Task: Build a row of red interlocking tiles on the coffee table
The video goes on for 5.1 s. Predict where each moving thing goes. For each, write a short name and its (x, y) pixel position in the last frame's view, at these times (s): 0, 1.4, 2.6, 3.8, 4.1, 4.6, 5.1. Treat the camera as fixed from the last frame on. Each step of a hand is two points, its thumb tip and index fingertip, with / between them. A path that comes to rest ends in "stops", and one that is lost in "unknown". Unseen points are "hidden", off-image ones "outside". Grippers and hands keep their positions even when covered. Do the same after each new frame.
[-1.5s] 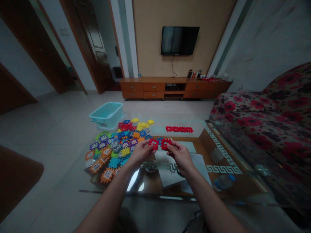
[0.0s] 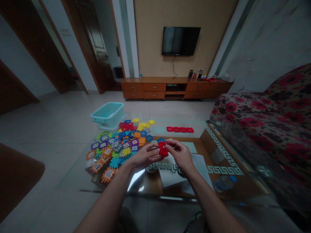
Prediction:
red interlocking tile: (164, 151) (160, 148) (164, 144) (160, 153) stops
red interlocking tile: (161, 146) hidden hidden hidden hidden (149, 155) hidden
left hand: (159, 151)/(160, 147) (157, 147)/(160, 148) (161, 149)/(159, 148) (156, 159)/(160, 148) stops
right hand: (166, 145)/(166, 142) (162, 156)/(160, 143) (165, 151)/(165, 141) (165, 159)/(159, 148) (164, 160)/(159, 148) (166, 158)/(164, 150) (165, 158)/(164, 152)

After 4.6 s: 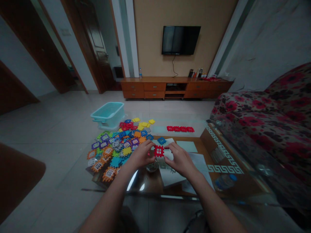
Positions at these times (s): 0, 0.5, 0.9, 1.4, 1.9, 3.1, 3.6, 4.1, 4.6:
red interlocking tile: (159, 151) (159, 152) (160, 152) (159, 152) (160, 152) (195, 137) (193, 135) stops
right hand: (167, 157)/(164, 149) (166, 157)/(164, 152) (166, 158)/(165, 152) (166, 158)/(165, 152) (165, 158)/(165, 152) (194, 140)/(198, 142) (192, 138)/(197, 140) stops

